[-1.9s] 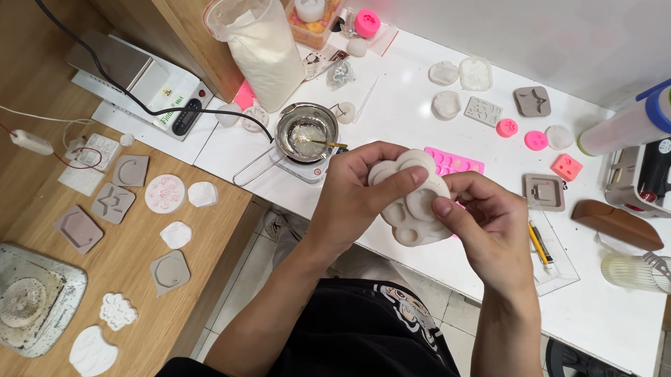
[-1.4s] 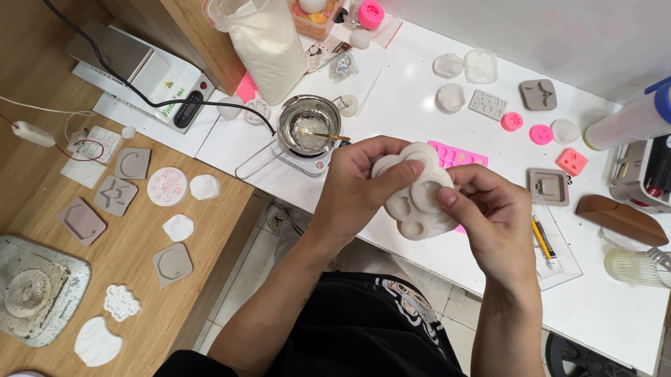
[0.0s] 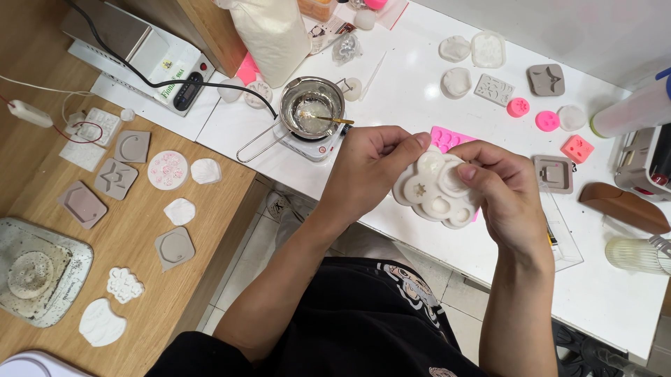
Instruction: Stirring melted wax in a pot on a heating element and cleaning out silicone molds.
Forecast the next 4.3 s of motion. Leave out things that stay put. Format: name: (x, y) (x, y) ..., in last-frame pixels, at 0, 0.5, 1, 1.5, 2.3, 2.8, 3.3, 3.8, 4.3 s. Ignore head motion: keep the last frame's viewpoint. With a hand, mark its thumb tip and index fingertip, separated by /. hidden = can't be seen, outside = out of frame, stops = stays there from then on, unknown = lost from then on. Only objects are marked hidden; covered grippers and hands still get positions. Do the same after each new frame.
off-white multi-cavity silicone mold: (437, 186) (442, 149) (446, 157) (453, 168) (433, 162) (394, 173) (396, 170) (404, 172) (404, 173)
yellow-handled sculpting tool: (551, 241) (551, 241) (551, 241) (531, 211) outside (525, 171) (533, 193) (543, 190) (525, 182)
left hand: (423, 143)/(427, 162) (429, 132)/(440, 131) (445, 151)/(451, 147) (448, 163)/(453, 163) (434, 166)/(444, 159) (408, 180)/(411, 155) (412, 177)/(413, 151) (420, 180)/(420, 154) (418, 184)/(419, 161)
right hand: (466, 172)/(448, 160) (466, 148)/(463, 136) (587, 213)/(592, 205) (530, 228)/(530, 227) (651, 196)/(659, 151) (526, 149)/(505, 111) (495, 172)/(493, 152) (486, 156)/(498, 166) (480, 155)/(490, 168)

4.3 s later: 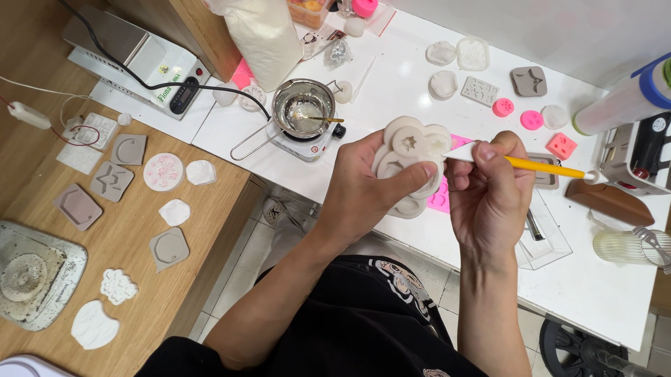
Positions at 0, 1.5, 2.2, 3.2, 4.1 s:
off-white multi-cavity silicone mold: (411, 165) (301, 125) (302, 124) (296, 122) (305, 108)
yellow-handled sculpting tool: (527, 164) (362, 104) (359, 102) (363, 94) (358, 105)
left hand: (426, 175)/(425, 154) (312, 116)/(309, 112) (311, 115)/(309, 112) (302, 118)/(299, 109) (313, 108)/(305, 95)
right hand: (482, 148)/(492, 160) (334, 103)/(340, 111) (333, 97)/(338, 107) (338, 100)/(340, 92) (339, 100)/(345, 107)

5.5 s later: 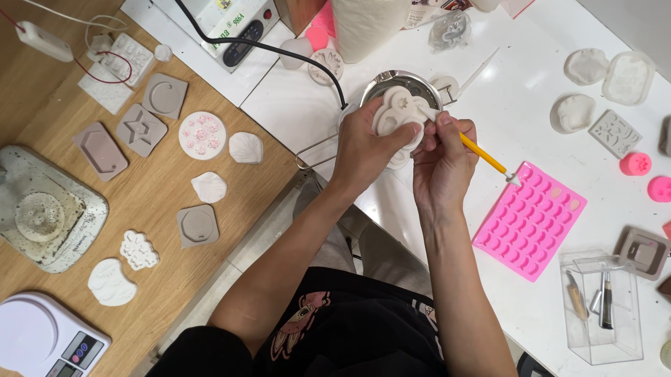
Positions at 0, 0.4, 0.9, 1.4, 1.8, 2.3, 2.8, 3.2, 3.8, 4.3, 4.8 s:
off-white multi-cavity silicone mold: (401, 126) (398, 124) (398, 124) (397, 123) (400, 123) (397, 123) (399, 124) (397, 126) (332, 119) (333, 125) (334, 126)
yellow-handled sculpting tool: (475, 149) (470, 149) (478, 151) (478, 144) (478, 144) (471, 137) (478, 142) (487, 135) (494, 103) (509, 100) (515, 108)
left hand: (418, 131)/(406, 113) (416, 128)/(407, 113) (410, 126)/(403, 108) (409, 128)/(403, 108) (414, 127)/(405, 105) (412, 129)/(405, 107) (412, 130)/(405, 107) (411, 131)/(403, 108) (345, 119)/(336, 101) (342, 126)/(336, 112) (346, 127)/(339, 112)
right hand: (449, 113)/(451, 128) (452, 113)/(451, 128) (450, 118)/(452, 133) (446, 118)/(454, 131) (449, 120)/(456, 129) (450, 110)/(453, 122) (448, 120)/(457, 132) (458, 110)/(464, 116) (455, 106)/(459, 118) (466, 106)/(469, 114) (474, 109)/(477, 103)

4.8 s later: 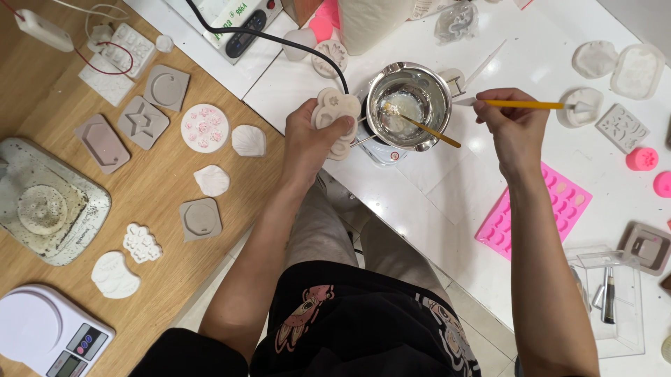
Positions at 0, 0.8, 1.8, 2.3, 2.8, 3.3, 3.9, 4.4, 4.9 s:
off-white multi-cavity silicone mold: (335, 123) (325, 124) (496, 210) outside outside outside (552, 199) (516, 119) (552, 126)
yellow-handled sculpting tool: (520, 104) (473, 131) (653, 217) outside outside outside outside (637, 325) (561, 215)
large pink silicone mold sheet: (545, 215) (545, 215) (545, 215) (545, 215) (545, 215) (545, 215) (545, 215) (545, 215) (507, 208)
left hand: (348, 123)/(341, 108) (339, 122)/(330, 105) (484, 191)/(479, 146) (619, 293)/(625, 238) (651, 323)/(651, 258) (650, 318)/(646, 250) (519, 189)/(508, 159) (493, 124)/(490, 95) (505, 181)/(476, 157)
right hand: (478, 104)/(481, 99) (454, 115)/(451, 105) (596, 175)/(624, 158) (618, 244)/outside outside (664, 293)/outside outside (617, 289)/(619, 283) (556, 215)/(568, 206)

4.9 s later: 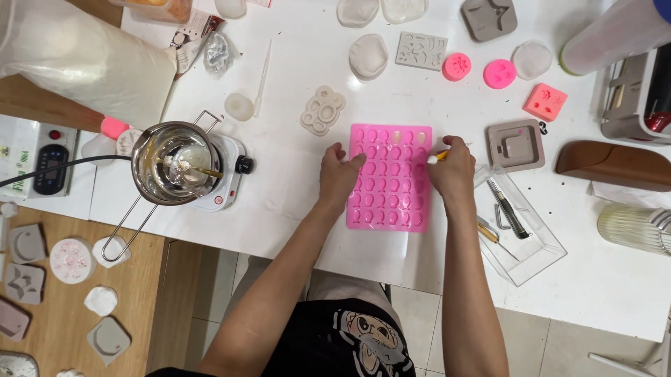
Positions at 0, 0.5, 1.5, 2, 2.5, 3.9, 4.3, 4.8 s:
yellow-handled sculpting tool: (441, 156) (440, 152) (484, 203) (503, 228) (522, 220) (618, 263) (609, 254) (618, 256)
large pink silicone mold sheet: (389, 177) (391, 179) (338, 205) (335, 214) (353, 214) (435, 241) (430, 246) (428, 252)
left hand: (365, 156)/(339, 146) (369, 151)/(367, 150) (257, 196)/(272, 178) (245, 206)/(263, 182) (301, 206)/(291, 192) (403, 242)/(408, 138) (395, 206)/(396, 193) (391, 193)/(401, 175)
right hand: (434, 159)/(445, 143) (430, 152)/(427, 143) (439, 172)/(428, 172) (449, 185)/(440, 186) (459, 171)/(452, 174) (500, 213)/(532, 192) (495, 205)/(521, 179) (498, 209)/(522, 183)

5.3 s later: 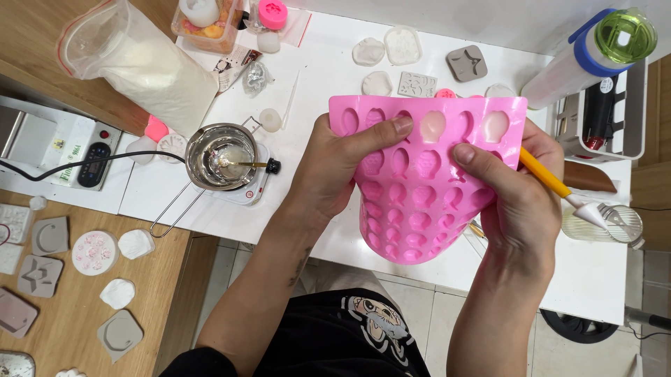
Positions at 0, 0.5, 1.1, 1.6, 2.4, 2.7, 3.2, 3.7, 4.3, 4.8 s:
yellow-handled sculpting tool: (541, 172) (536, 169) (563, 179) (441, 157) (446, 155) (399, 159) (340, 168) hidden hidden hidden
large pink silicone mold sheet: (425, 175) (423, 172) (417, 169) (377, 174) (391, 168) (382, 181) stops
left hand: (399, 129)/(405, 123) (399, 128)/(403, 124) (391, 130)/(392, 130) (372, 143)/(361, 144) (384, 158)/(372, 126) (328, 218)/(325, 213) (167, 257)/(169, 260) (192, 228)/(180, 210) (171, 226)/(160, 215) (203, 269)/(192, 241)
right hand: (467, 152)/(480, 129) (461, 150)/(474, 116) (509, 133)/(501, 141) (419, 156)/(419, 144) (438, 152)/(441, 136) (380, 163)/(381, 185) (339, 182)/(358, 183) (267, 162)/(270, 151) (272, 151)/(265, 147) (278, 150)/(270, 148)

